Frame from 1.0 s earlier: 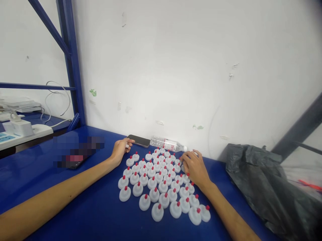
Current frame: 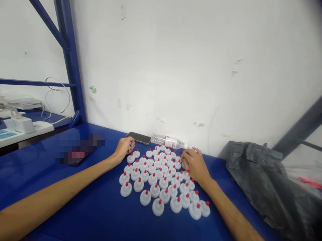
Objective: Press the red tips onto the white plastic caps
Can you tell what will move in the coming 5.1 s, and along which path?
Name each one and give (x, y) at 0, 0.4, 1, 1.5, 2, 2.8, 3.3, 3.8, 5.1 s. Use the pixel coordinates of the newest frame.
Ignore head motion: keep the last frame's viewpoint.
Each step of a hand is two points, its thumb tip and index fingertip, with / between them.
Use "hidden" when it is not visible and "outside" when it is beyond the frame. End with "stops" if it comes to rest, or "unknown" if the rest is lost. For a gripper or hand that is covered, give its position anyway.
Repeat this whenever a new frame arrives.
white plastic cap: (129, 147) (130, 147) (131, 147) (131, 147) (132, 147) (132, 147) (132, 147) (132, 147) (137, 139)
small red tip: hidden hidden hidden hidden (137, 144) (137, 144) (137, 144) (137, 144) (136, 135)
right hand: (188, 161)/(182, 161) (186, 158)/(182, 161) (186, 158)/(182, 161) (186, 158)/(182, 161) (186, 159)/(182, 161) (185, 158)/(182, 161) (186, 159)/(182, 161) (185, 158)/(182, 162) (191, 154)/(185, 155)

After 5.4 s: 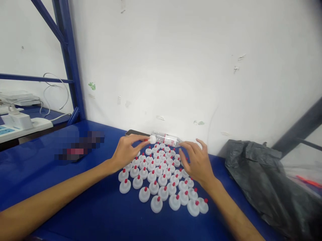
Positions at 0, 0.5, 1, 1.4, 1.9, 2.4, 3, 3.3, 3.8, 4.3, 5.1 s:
white plastic cap: (152, 139) (164, 162) (163, 162) (213, 143) (197, 155) (189, 157) stops
white plastic cap: (203, 206) (203, 206) (203, 206) (217, 196) (213, 191) (213, 191) (208, 194) (204, 196) stops
white plastic cap: (184, 163) (184, 163) (184, 163) (184, 163) (184, 163) (184, 163) (184, 163) (184, 163) (185, 163) (181, 151) (163, 163)
small red tip: hidden hidden hidden (187, 159) (187, 159) hidden hidden hidden (183, 158) (183, 145) (158, 160)
left hand: (149, 143)/(150, 139) (156, 166)/(162, 162) (157, 161)/(152, 168) (139, 135)/(135, 144) (135, 141)/(137, 140) (135, 146)/(138, 145) (137, 146)/(139, 145) (137, 146)/(139, 145) (137, 141)/(138, 143) (139, 137)/(143, 137) (157, 164)/(158, 164)
right hand: (182, 152)/(178, 145) (164, 168)/(157, 158) (162, 165)/(158, 158) (205, 143)/(206, 140) (193, 153)/(194, 154) (190, 153)/(190, 154) (190, 148)/(188, 149) (185, 149)/(183, 150) (183, 155)/(188, 160) (181, 151)/(182, 150) (161, 166)/(159, 158)

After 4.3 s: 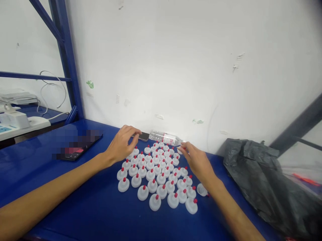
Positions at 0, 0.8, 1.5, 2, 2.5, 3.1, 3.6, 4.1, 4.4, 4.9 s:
white plastic cap: (180, 150) (162, 162) (177, 145) (187, 158) hidden hidden (189, 162) stops
white plastic cap: (176, 156) (176, 156) (176, 156) (176, 156) (176, 156) (182, 148) (160, 161) (195, 145) hidden hidden
small red tip: (182, 143) (157, 158) hidden hidden hidden hidden hidden hidden hidden hidden
left hand: (138, 136)/(141, 136) (156, 163)/(157, 163) (145, 141)/(137, 151) (130, 143)/(133, 143) (130, 146)/(133, 146) (135, 135)/(136, 138) (154, 161)/(154, 159) (133, 132)/(127, 142) (128, 139)/(130, 142) (126, 147)/(128, 147)
right hand: (180, 149)/(180, 149) (159, 165)/(157, 157) (180, 150)/(177, 145) (186, 155)/(188, 156) (181, 156)/(179, 157) (181, 152)/(177, 147) (165, 167)/(154, 165) (193, 147)/(189, 144) (199, 151)/(197, 151) (196, 153)/(194, 149)

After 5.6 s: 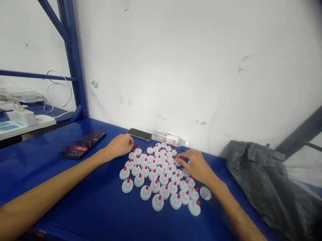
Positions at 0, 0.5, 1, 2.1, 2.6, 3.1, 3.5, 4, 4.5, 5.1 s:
white plastic cap: (178, 162) (180, 153) (169, 164) (189, 158) (185, 161) hidden hidden hidden hidden hidden
white plastic cap: (186, 173) (186, 173) (186, 173) (186, 173) (186, 173) (186, 173) (184, 164) (183, 166) (183, 159) (166, 165)
small red tip: (181, 152) (181, 147) (163, 164) hidden hidden hidden hidden hidden hidden hidden
left hand: (130, 146)/(133, 147) (138, 137)/(141, 139) (159, 165)/(159, 161) (132, 138)/(135, 141) (127, 149)/(128, 150) (128, 149)/(130, 150) (128, 148)/(133, 145) (137, 138)/(137, 140) (139, 135)/(143, 134) (161, 172)/(157, 169)
right hand: (178, 159)/(176, 159) (181, 152)/(179, 153) (163, 168)/(164, 155) (184, 154)/(186, 155) (184, 152)/(183, 155) (182, 151)/(182, 158) (182, 154)/(181, 157) (182, 158)/(184, 163) (181, 153)/(182, 155) (161, 167)/(162, 163)

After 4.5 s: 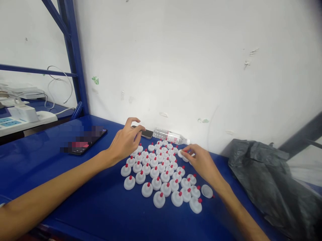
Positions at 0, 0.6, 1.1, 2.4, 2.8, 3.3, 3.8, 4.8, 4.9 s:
white plastic cap: (185, 157) (168, 163) (166, 160) (185, 158) hidden hidden hidden hidden hidden
white plastic cap: hidden hidden hidden hidden hidden (181, 148) (176, 152) (193, 144) (197, 143)
left hand: (140, 132)/(144, 132) (163, 169)/(159, 167) (160, 161)/(156, 164) (126, 139)/(129, 141) (127, 146)/(132, 144) (132, 144)/(136, 144) (141, 134)/(143, 135) (135, 125)/(130, 135) (135, 128)/(131, 135)
right hand: (183, 151)/(183, 153) (163, 165)/(164, 160) (162, 164)/(161, 155) (184, 151)/(179, 152) (178, 151)/(173, 149) (182, 150)/(176, 147) (176, 156)/(170, 151) (194, 147)/(190, 142) (198, 146)/(193, 140)

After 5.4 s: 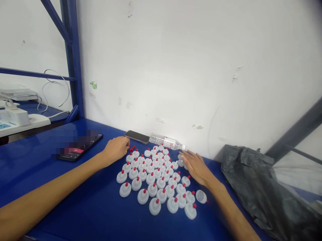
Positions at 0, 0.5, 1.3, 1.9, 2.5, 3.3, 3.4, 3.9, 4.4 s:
white plastic cap: (201, 196) (201, 196) (191, 164) (169, 160) (162, 163) (179, 154) (184, 151) (187, 157) hidden
small red tip: (208, 202) (208, 202) (195, 168) (164, 160) (155, 163) hidden hidden hidden hidden
left hand: (126, 147)/(127, 148) (128, 149)/(131, 149) (137, 144)/(144, 143) (159, 171)/(156, 159) (157, 164)/(154, 163) (143, 136)/(134, 147) (140, 134)/(134, 143) (126, 146)/(130, 147) (126, 150)/(128, 151)
right hand: (183, 159)/(178, 154) (199, 181)/(194, 178) (193, 160)/(190, 162) (166, 168)/(167, 156) (160, 171)/(159, 157) (179, 157)/(178, 151) (183, 155)/(182, 147) (186, 156)/(185, 155) (182, 163)/(184, 167)

